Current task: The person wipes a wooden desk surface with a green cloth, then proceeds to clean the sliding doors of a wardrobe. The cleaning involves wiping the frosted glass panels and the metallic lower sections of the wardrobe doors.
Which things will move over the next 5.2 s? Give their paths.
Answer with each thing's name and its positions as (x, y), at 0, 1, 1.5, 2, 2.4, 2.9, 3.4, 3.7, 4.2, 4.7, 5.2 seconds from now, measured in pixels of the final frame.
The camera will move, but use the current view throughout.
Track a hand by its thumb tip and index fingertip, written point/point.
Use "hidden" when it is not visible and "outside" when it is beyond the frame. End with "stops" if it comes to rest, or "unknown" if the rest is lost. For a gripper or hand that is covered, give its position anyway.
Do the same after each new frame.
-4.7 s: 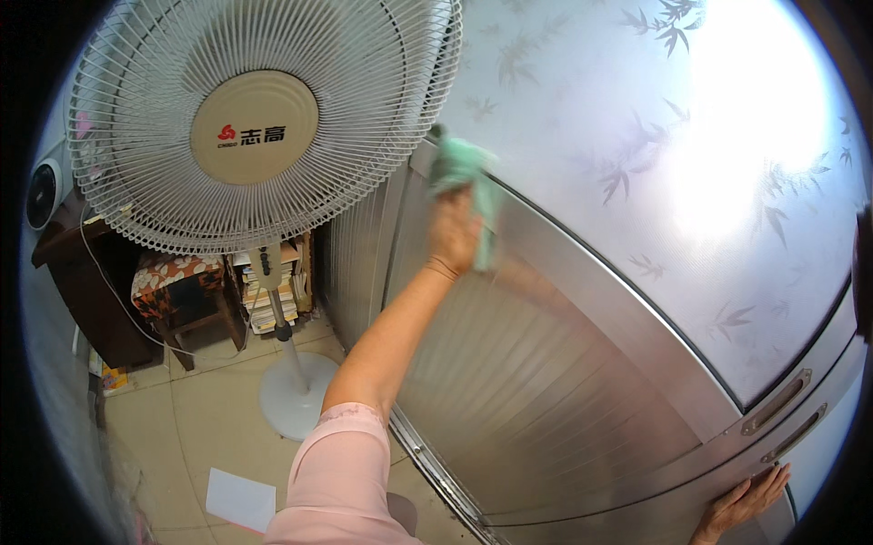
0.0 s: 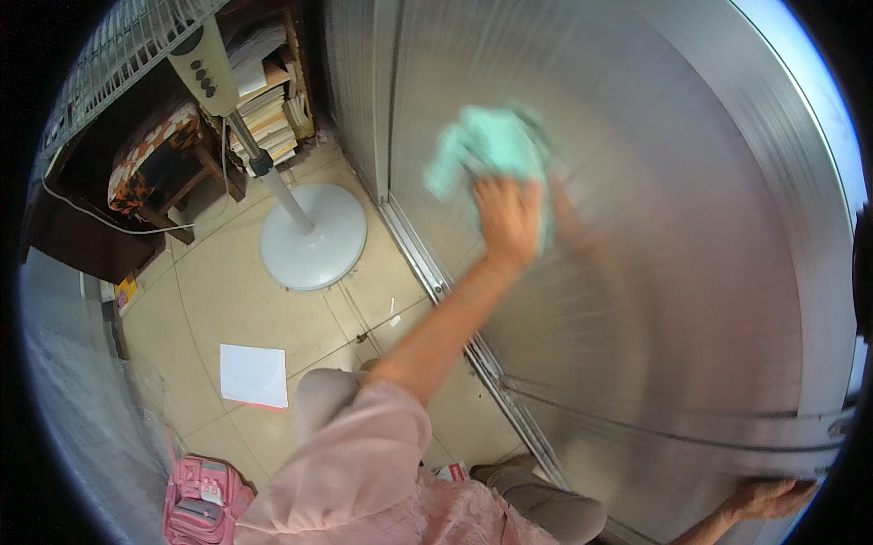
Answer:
green cloth: (494, 161) (661, 189) hidden hidden hidden hidden hidden hidden hidden (837, 368) (835, 394)
left hand: (532, 189)/(504, 155) (667, 304)/(687, 246) (793, 182)/(823, 139) unknown

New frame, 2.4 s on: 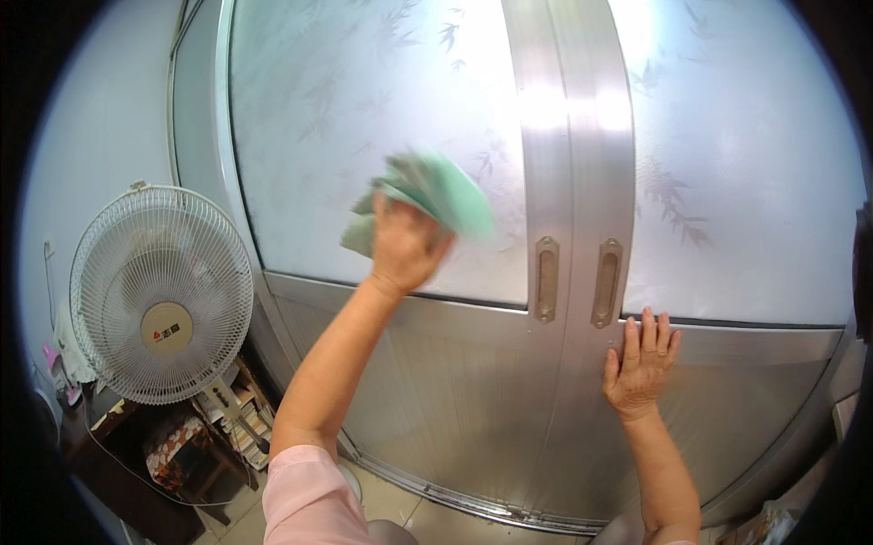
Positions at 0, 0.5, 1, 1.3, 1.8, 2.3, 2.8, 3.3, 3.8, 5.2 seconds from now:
green cloth: (423, 199) (522, 113) (535, 193) (488, 125) (523, 270) (533, 303) (546, 309) (555, 203) (482, 217) (536, 223)
left hand: (447, 236)/(441, 206) (553, 164)/(559, 132) (557, 279)/(566, 245) (533, 156)/(520, 113) (541, 312)/(542, 293) (559, 338)/(559, 316) (558, 341)/(564, 317) (583, 239)/(584, 202) (494, 240)/(498, 208) (530, 269)/(543, 236)
right hand: (616, 349)/(633, 318) (611, 351)/(627, 320) (607, 352)/(622, 322) (605, 351)/(620, 321) (607, 350)/(622, 320) (605, 349)/(619, 321) (603, 348)/(616, 321) (599, 349)/(613, 321) (605, 349)/(619, 322) (615, 349)/(630, 322)

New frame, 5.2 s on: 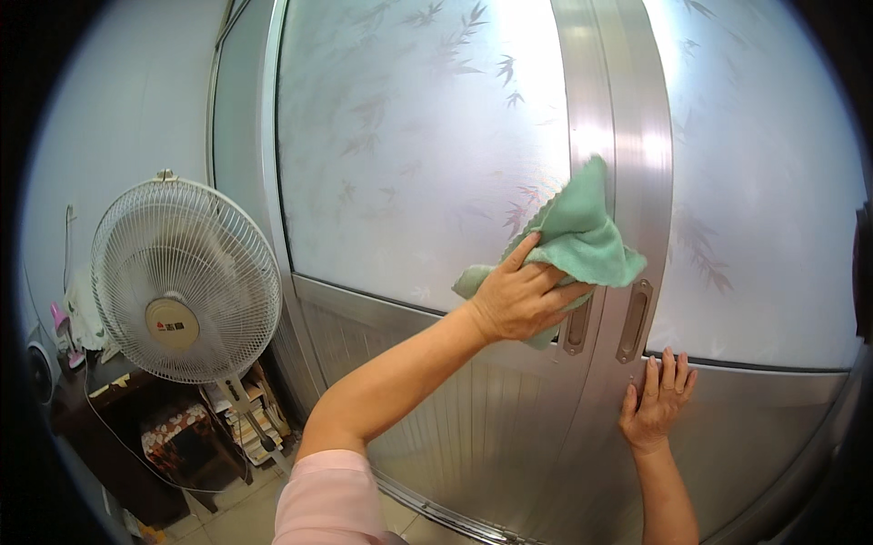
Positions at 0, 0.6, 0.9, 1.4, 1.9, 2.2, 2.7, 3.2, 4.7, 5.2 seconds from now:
green cloth: (566, 248) (434, 228) (364, 210) (343, 177) (347, 227) (511, 318) (735, 383) (825, 303) (835, 273) (828, 415)
left hand: (556, 297)/(572, 263) (465, 254)/(439, 224) (379, 224)/(361, 211) (362, 170)/(347, 155) (379, 225)/(356, 205) (527, 350)/(522, 308) (499, 359)/(519, 336) (541, 295)/(511, 247) (530, 290)/(500, 244) (530, 292)/(503, 244)
right hand: (637, 387)/(655, 359) (639, 386)/(657, 357) (643, 387)/(662, 358) (641, 389)/(662, 359) (631, 388)/(654, 358) (626, 394)/(650, 361) (700, 421)/(746, 406) (753, 313)/(796, 271) (806, 342)/(824, 312) (806, 406)/(820, 406)

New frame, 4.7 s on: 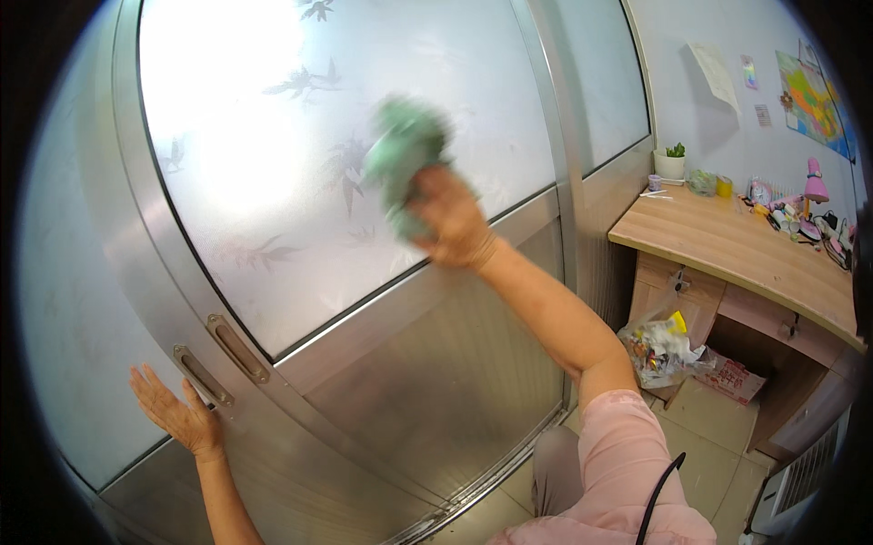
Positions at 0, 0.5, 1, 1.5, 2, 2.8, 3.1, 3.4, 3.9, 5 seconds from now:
green cloth: (412, 158) (527, 241) (507, 330) (500, 371) (502, 391) (514, 373) (497, 339) (497, 336) (524, 382) (539, 342)
right hand: (422, 227)/(418, 194) (489, 256)/(509, 243) (476, 355)/(499, 335) (481, 372)/(501, 354) (501, 383)/(515, 374) (502, 369)/(509, 353) (479, 354)/(483, 334) (479, 357)/(483, 338) (508, 389)/(517, 377) (531, 358)/(538, 347)

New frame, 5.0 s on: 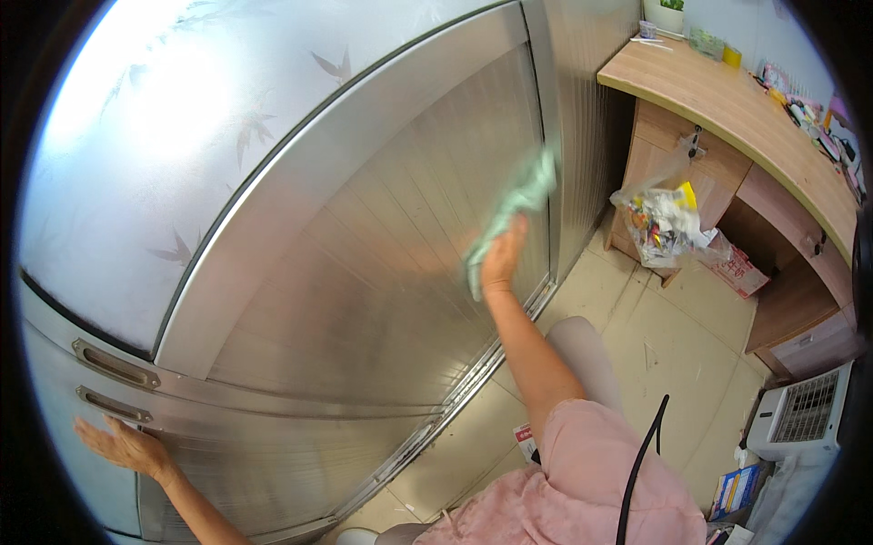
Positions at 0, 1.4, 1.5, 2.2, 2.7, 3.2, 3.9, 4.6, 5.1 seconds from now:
green cloth: (510, 215) (322, 353) (374, 374) (278, 273) (267, 345) (318, 355) (156, 352) hidden (351, 428)
right hand: (503, 237)/(510, 221) (363, 382)/(344, 376) (394, 388)/(375, 383) (299, 323)/(282, 299) (291, 382)/(254, 384) (330, 335)/(292, 336) (189, 384)/(153, 380) unknown

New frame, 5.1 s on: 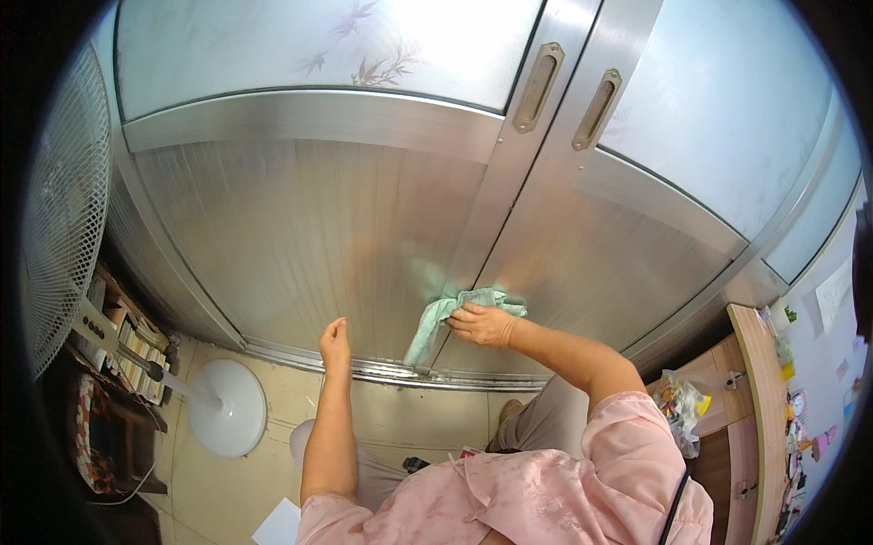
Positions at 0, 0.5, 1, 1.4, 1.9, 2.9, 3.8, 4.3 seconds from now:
green cloth: (458, 311) (458, 276) (484, 166) (402, 236) (387, 301) (304, 166) (256, 182) (223, 244)
left hand: (343, 321)/(345, 318) (340, 320)/(344, 317) (331, 324)/(336, 322) (328, 326)/(333, 323) (331, 323)/(335, 321) (296, 323)/(299, 317) (302, 184)/(263, 174) (208, 212)/(188, 224)
right hand: (468, 326)/(454, 320) (463, 301)/(451, 293) (467, 247)/(453, 235) (437, 266)/(424, 260) (401, 313)/(385, 304) (316, 226)/(298, 210) (571, 172)/(585, 137) (566, 169)/(584, 133)

